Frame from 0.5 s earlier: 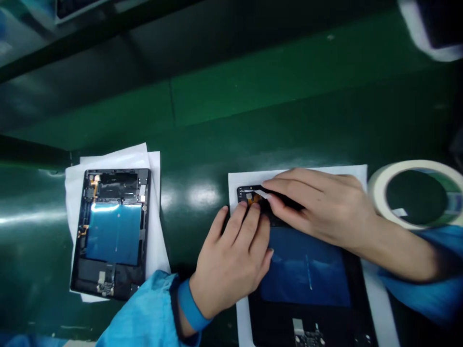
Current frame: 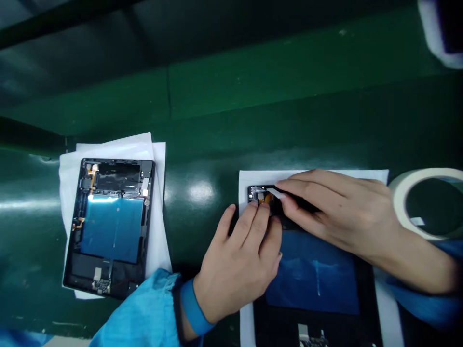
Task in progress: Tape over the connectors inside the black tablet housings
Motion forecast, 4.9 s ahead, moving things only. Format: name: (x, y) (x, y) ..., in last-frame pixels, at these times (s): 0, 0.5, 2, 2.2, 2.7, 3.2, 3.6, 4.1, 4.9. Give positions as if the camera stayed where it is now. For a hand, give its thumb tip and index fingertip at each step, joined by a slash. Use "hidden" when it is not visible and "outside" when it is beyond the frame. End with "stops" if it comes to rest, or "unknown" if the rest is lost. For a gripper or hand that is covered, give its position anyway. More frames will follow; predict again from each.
long white tape strip: (274, 193) hidden (270, 210) (271, 211) (269, 210) (270, 206) (278, 202) (275, 195) (267, 193)
left hand: (279, 251)/(276, 219) (279, 249)/(276, 219) (279, 260)/(275, 222) (280, 261)/(275, 222) (280, 260)/(275, 221) (279, 255)/(276, 218) stops

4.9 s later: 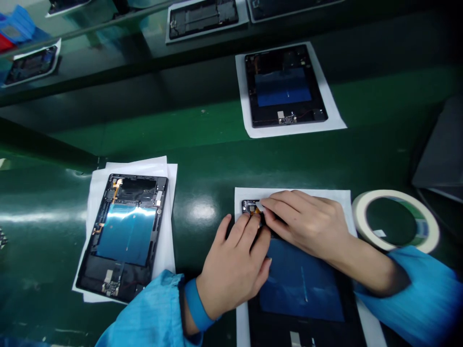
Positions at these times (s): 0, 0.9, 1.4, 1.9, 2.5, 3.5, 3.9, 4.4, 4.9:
short white tape piece: hidden outside outside outside hidden (319, 235) (310, 236) (302, 237) (300, 235)
left hand: (272, 258)/(268, 227) (262, 241)/(269, 220) (265, 242)/(268, 219) (265, 241)/(270, 221) (273, 246)/(279, 224) (336, 228)/(322, 227) (333, 229)/(322, 228) (338, 227)/(325, 230) (331, 228)/(316, 231)
right hand: (267, 206)/(264, 204) (394, 250)/(377, 239) outside outside outside (355, 236)/(338, 220) (350, 237)/(333, 220) (350, 237)/(332, 220) (344, 240)/(331, 219)

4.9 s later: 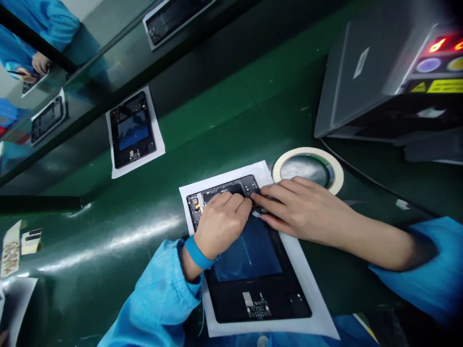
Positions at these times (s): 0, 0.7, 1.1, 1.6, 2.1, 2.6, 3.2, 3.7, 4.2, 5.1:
black tablet housing on white sheet: (245, 249) (245, 249) (245, 249) (245, 249) (245, 249) (245, 251) (128, 271) (133, 268) (107, 261) (107, 261)
black tablet housing on white sheet: (132, 129) (132, 129) (132, 129) (132, 129) (132, 129) (132, 129) (85, 176) (91, 176) (126, 192) (238, 242)
short white tape piece: (256, 214) (259, 216) (257, 196) (258, 196) (186, 212) (121, 227) stops
short white tape piece: (430, 113) (430, 113) (430, 113) (430, 113) (430, 113) (430, 113) hidden hidden hidden (410, 111)
left hand: (249, 205)/(247, 209) (249, 202)/(248, 206) (249, 203)/(248, 208) (249, 203)/(249, 207) (248, 205)/(247, 208) (194, 249)/(201, 248) (89, 276)/(95, 274) (90, 274)/(97, 270) (117, 306)/(117, 298) (238, 299)/(250, 297)
right hand: (262, 211)/(255, 196) (260, 211)/(255, 198) (257, 195)/(254, 192) (257, 195)/(255, 193) (256, 199)/(257, 200) (272, 213)/(258, 202) (116, 201)/(115, 190) (110, 201)/(111, 191) unknown

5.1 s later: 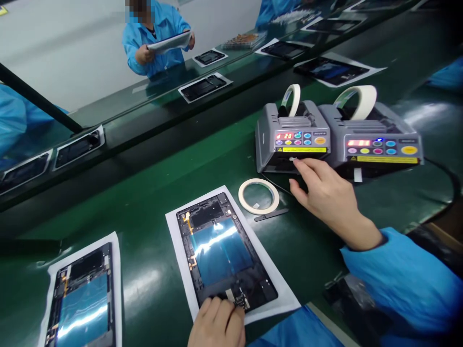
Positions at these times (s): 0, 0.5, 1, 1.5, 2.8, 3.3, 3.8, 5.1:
short white tape piece: (293, 160) (293, 161) (255, 209) (237, 222) (233, 229) (228, 209) stops
left hand: (231, 315)/(242, 312) (234, 314)/(243, 310) (251, 336)/(241, 321) (230, 219)/(227, 224) (227, 219)/(230, 223) (225, 216)/(228, 222) stops
right hand: (294, 180)/(292, 163) (292, 169)/(293, 163) (261, 208)/(259, 210) (243, 222)/(236, 215) (239, 228)/(232, 217) (234, 211)/(231, 207) (235, 209)/(234, 206) (236, 219)/(229, 211)

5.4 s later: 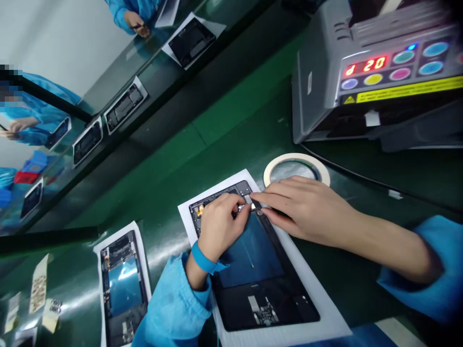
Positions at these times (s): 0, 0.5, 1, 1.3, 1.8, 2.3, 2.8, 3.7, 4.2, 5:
black tweezers: hidden hidden hidden hidden (317, 223) (319, 206) (285, 187) (281, 178) (281, 181) (282, 183)
right hand: (263, 207)/(253, 198) (268, 205)/(261, 202) (272, 208)/(266, 207) (277, 194)/(274, 195) (355, 224)/(348, 224) (310, 213)/(296, 213) (269, 195)/(266, 190) (259, 186)/(270, 188) (262, 188)/(268, 191) (261, 187)/(265, 190)

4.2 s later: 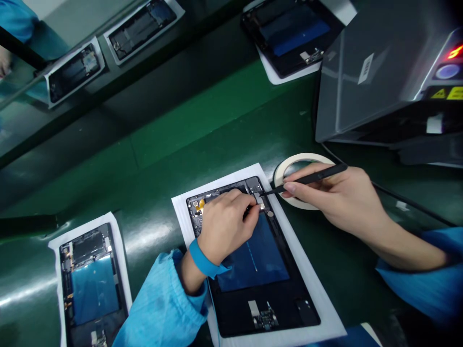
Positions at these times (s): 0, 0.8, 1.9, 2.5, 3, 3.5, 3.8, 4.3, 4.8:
black tweezers: (305, 180) (307, 182) (361, 180) (375, 186) (374, 190) (374, 190) (374, 190) hidden hidden
short white tape piece: (259, 200) (261, 200) hidden hidden hidden (256, 211) hidden hidden hidden
long white tape strip: outside outside outside outside outside (359, 232) (200, 208) stops
left hand: (254, 204)/(253, 208) (261, 207)/(257, 199) (257, 218)/(258, 196) (254, 209)/(255, 189) (255, 218)/(254, 195) (203, 251)/(200, 235) (215, 245)/(204, 221) stops
right hand: (284, 186)/(285, 190) (282, 186)/(284, 189) (386, 199)/(362, 187) (397, 191)/(366, 182) outside (375, 242)/(365, 235) (199, 208)/(201, 205) stops

